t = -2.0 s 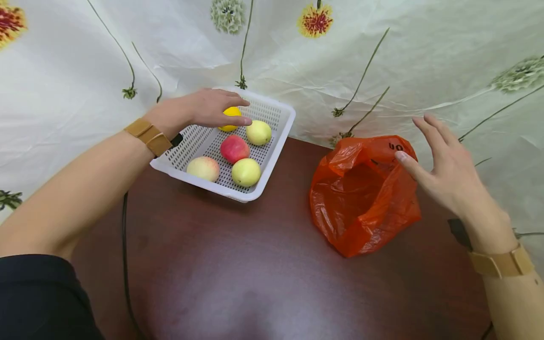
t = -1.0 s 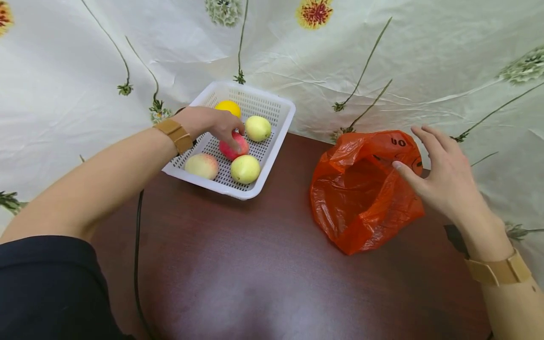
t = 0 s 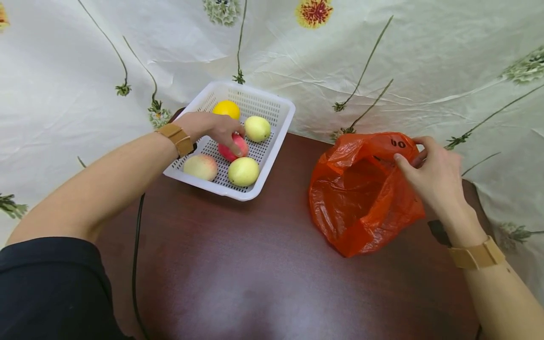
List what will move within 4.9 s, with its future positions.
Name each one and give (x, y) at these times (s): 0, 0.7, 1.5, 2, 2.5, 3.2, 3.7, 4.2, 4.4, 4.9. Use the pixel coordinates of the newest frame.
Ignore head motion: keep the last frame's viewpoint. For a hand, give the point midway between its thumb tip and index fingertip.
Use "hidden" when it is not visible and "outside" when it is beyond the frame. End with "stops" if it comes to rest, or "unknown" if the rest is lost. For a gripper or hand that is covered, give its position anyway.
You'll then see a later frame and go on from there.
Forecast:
red apple: (233, 147) (233, 148) (235, 137) (240, 135) (250, 142) (281, 175) (300, 195) (316, 200) (323, 202) (335, 205)
left hand: (232, 147) (230, 148) (233, 137) (238, 135) (246, 142) (277, 178) (296, 197) (311, 203) (318, 204) (329, 205)

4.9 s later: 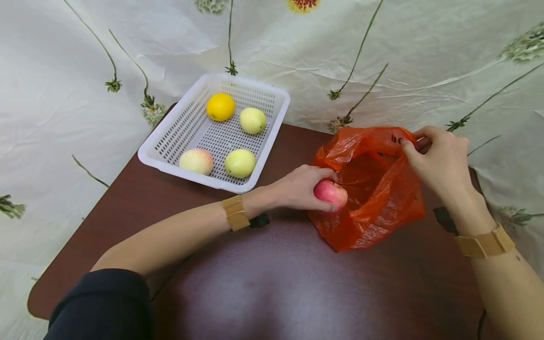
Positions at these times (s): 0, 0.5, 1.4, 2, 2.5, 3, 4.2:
red apple: (331, 195) (346, 196) (362, 199) (364, 196) stops
red plastic bag: (366, 187) (366, 187) (366, 190) (363, 197) stops
left hand: (325, 196) (339, 196) (355, 198) stops
right hand: (395, 142) (394, 142) (392, 142) (385, 144) stops

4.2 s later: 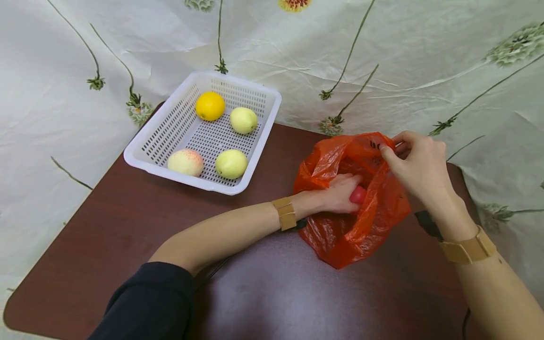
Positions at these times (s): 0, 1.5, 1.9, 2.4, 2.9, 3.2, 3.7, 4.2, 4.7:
left hand: (348, 197) (334, 216) (327, 219) (319, 225) (306, 233) (294, 232) (268, 215) (241, 189) (221, 157)

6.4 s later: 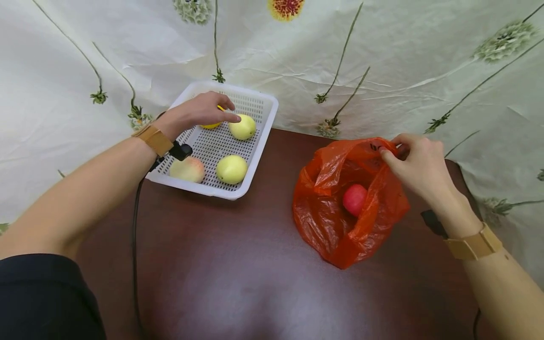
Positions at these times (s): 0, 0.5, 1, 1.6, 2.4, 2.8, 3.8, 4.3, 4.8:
left hand: (226, 115) (228, 116) (232, 118) (238, 125) (244, 132) (243, 135) (237, 131) (241, 138) (233, 132)

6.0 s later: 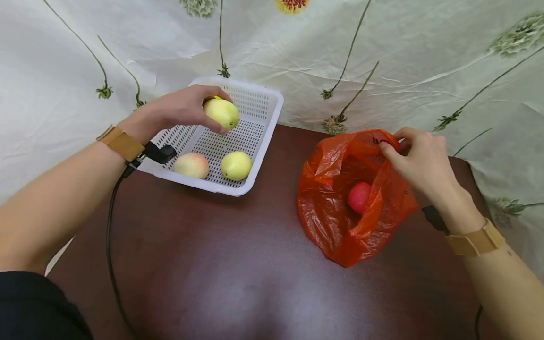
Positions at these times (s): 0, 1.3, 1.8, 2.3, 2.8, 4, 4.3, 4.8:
pale yellow-green pear: (221, 114) (211, 154) (219, 183) (232, 207) (244, 225) (314, 218) (323, 217) (329, 215)
left hand: (218, 119) (209, 160) (217, 188) (230, 212) (241, 229) (311, 222) (318, 221) (324, 219)

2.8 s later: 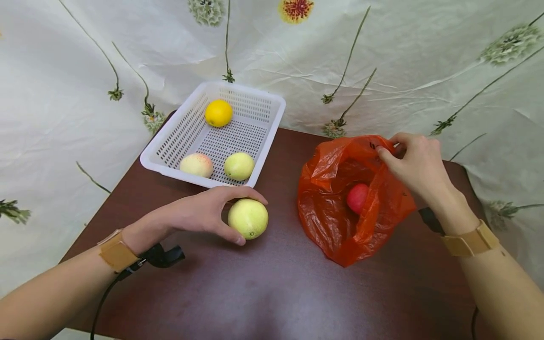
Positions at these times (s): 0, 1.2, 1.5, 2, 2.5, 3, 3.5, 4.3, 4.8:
pale yellow-green pear: (248, 219) (314, 215) (323, 214) (329, 212) (337, 205) (345, 194) (345, 186) stops
left hand: (245, 223) (311, 219) (318, 218) (324, 217) (331, 209) (338, 196) (337, 189) (337, 185) (341, 189)

